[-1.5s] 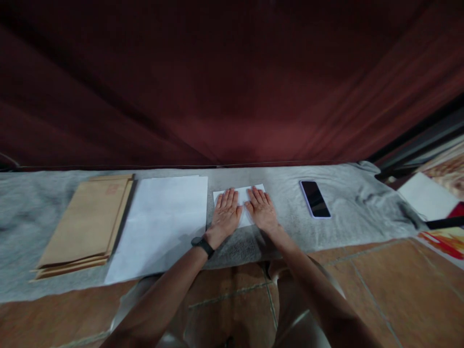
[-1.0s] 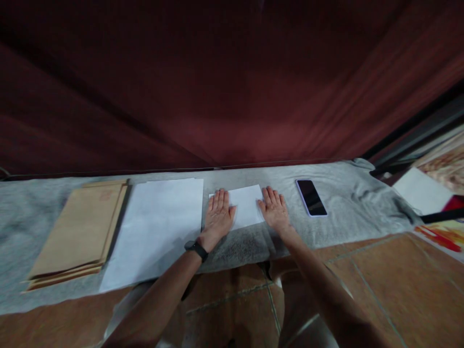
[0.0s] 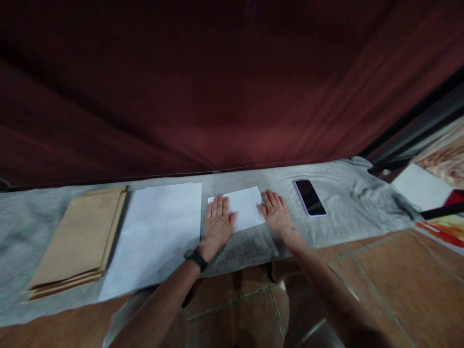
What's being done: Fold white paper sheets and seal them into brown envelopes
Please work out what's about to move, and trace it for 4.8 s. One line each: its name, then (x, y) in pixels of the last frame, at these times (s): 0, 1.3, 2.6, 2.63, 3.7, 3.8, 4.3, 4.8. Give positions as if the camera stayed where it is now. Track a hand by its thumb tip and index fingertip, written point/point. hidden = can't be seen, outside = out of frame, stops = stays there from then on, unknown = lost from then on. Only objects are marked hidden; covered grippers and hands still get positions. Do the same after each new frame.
left hand: (234, 214)/(226, 199) (239, 218)/(236, 202) (232, 219)/(231, 204) (232, 218)/(231, 203) (238, 206)/(239, 193) (238, 208)/(240, 195) (241, 222)/(242, 208) (239, 230)/(246, 217)
right hand: (261, 206)/(263, 194) (266, 200)/(262, 198) (239, 236)/(236, 218) (239, 238)/(236, 218) (248, 232)/(242, 220) (246, 230)/(241, 215) (246, 220)/(243, 207) (253, 209)/(253, 197)

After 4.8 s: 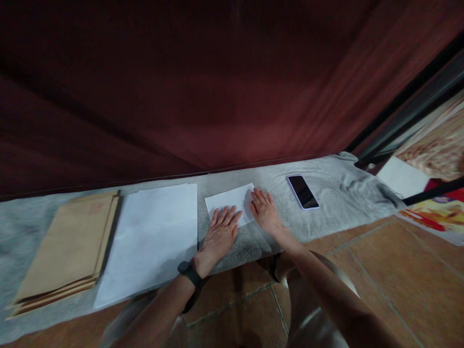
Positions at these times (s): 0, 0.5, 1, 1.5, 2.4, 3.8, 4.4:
left hand: (237, 227)/(242, 215) (249, 244)/(249, 228) (226, 217)/(223, 203) (223, 212)/(222, 198) (240, 218)/(241, 203) (235, 205)/(228, 193) (250, 225)/(250, 210)
right hand: (249, 206)/(249, 194) (232, 210)/(228, 199) (231, 210)/(228, 198) (232, 227)/(231, 210) (259, 203)/(260, 201) (262, 208)/(262, 213) (262, 205)/(263, 213)

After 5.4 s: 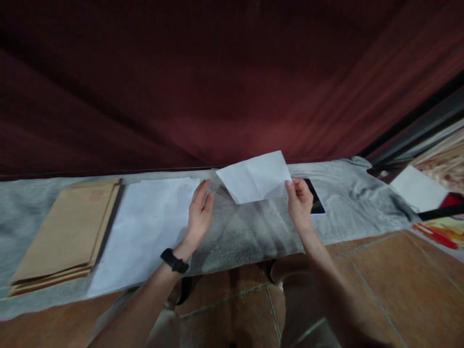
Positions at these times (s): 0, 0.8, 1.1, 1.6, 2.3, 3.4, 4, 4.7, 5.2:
folded white paper sheet: (256, 179) (234, 233) (234, 232) (240, 214) (234, 215) (234, 211) (233, 208) stops
left hand: (212, 194)/(210, 181) (236, 228)/(239, 221) (229, 225)/(231, 216) (210, 211)/(216, 201) (215, 233)/(231, 226) (219, 216)/(216, 223) (217, 209)/(213, 196) (217, 209)/(216, 198) (217, 210)/(217, 201)
right hand: (288, 184)/(284, 185) (252, 256)/(241, 256) (259, 242)/(241, 240) (272, 224)/(258, 214) (259, 230)/(245, 225) (253, 218)/(254, 222) (251, 211)/(254, 217) (251, 207)/(254, 213) (250, 203)/(254, 208)

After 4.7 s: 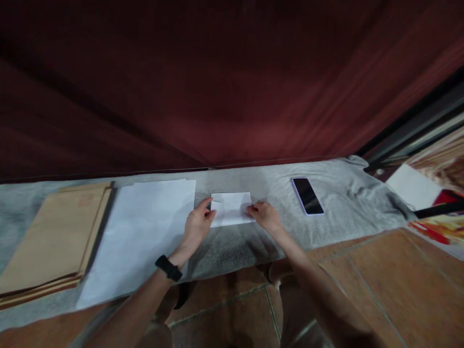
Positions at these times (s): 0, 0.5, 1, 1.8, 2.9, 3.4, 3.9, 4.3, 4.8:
folded white paper sheet: (232, 209) (232, 207) (231, 207) (230, 207) (231, 207) (232, 206) (235, 206) (234, 207) (241, 194)
left hand: (214, 211)/(214, 200) (215, 212)/(215, 203) (214, 208)/(216, 203) (213, 207)/(216, 203) (216, 207)/(219, 203) (233, 211)/(227, 197) (228, 213)/(218, 197) (228, 214)/(218, 197) (229, 204)/(227, 186)
right hand: (249, 209)/(252, 214) (249, 204)/(252, 209) (249, 201)/(254, 206) (236, 205)/(235, 198) (228, 213)/(230, 199) (235, 212)/(234, 198) (249, 205)/(252, 193) (252, 208)/(253, 203) (256, 196)/(252, 197)

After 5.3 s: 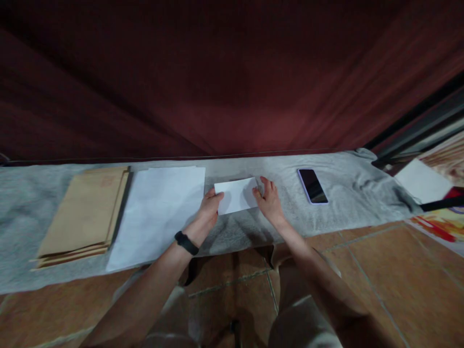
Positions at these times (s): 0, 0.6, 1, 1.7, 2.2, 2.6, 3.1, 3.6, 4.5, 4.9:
left hand: (227, 194)/(227, 191) (227, 197)/(221, 182) (229, 198)/(229, 184) (239, 208)/(231, 192) (237, 209)/(228, 192) (232, 209)/(230, 193) (232, 210)/(225, 194) (249, 219)/(244, 199) (236, 214)/(237, 198) (232, 208)/(226, 191)
right hand: (255, 189)/(258, 178) (257, 196)/(258, 184) (239, 205)/(237, 193) (245, 206)/(248, 191) (253, 202)/(256, 187) (234, 214)/(233, 198) (247, 207)/(249, 191) (248, 207)/(250, 191) (240, 213)/(240, 197) (247, 208)/(251, 191)

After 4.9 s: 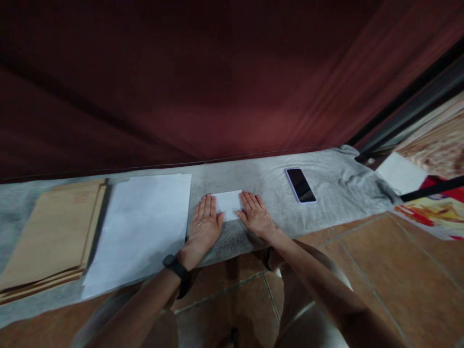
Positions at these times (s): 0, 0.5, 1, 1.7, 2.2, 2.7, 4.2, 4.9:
folded white paper sheet: (227, 206) (227, 206) (226, 205) (237, 195) (236, 203) (235, 204) (237, 204) (233, 205)
left hand: (221, 215)/(215, 198) (213, 209)/(210, 195) (213, 208)/(203, 191) (219, 200)/(217, 201) (220, 211)/(220, 206) (221, 215)/(219, 199) (227, 206)/(220, 192) (218, 208)/(214, 195)
right hand: (237, 213)/(240, 195) (238, 212)/(243, 195) (236, 216)/(240, 196) (250, 194)/(248, 196) (229, 208)/(226, 194) (233, 210)/(238, 193) (253, 194)/(248, 193) (257, 212)/(247, 217)

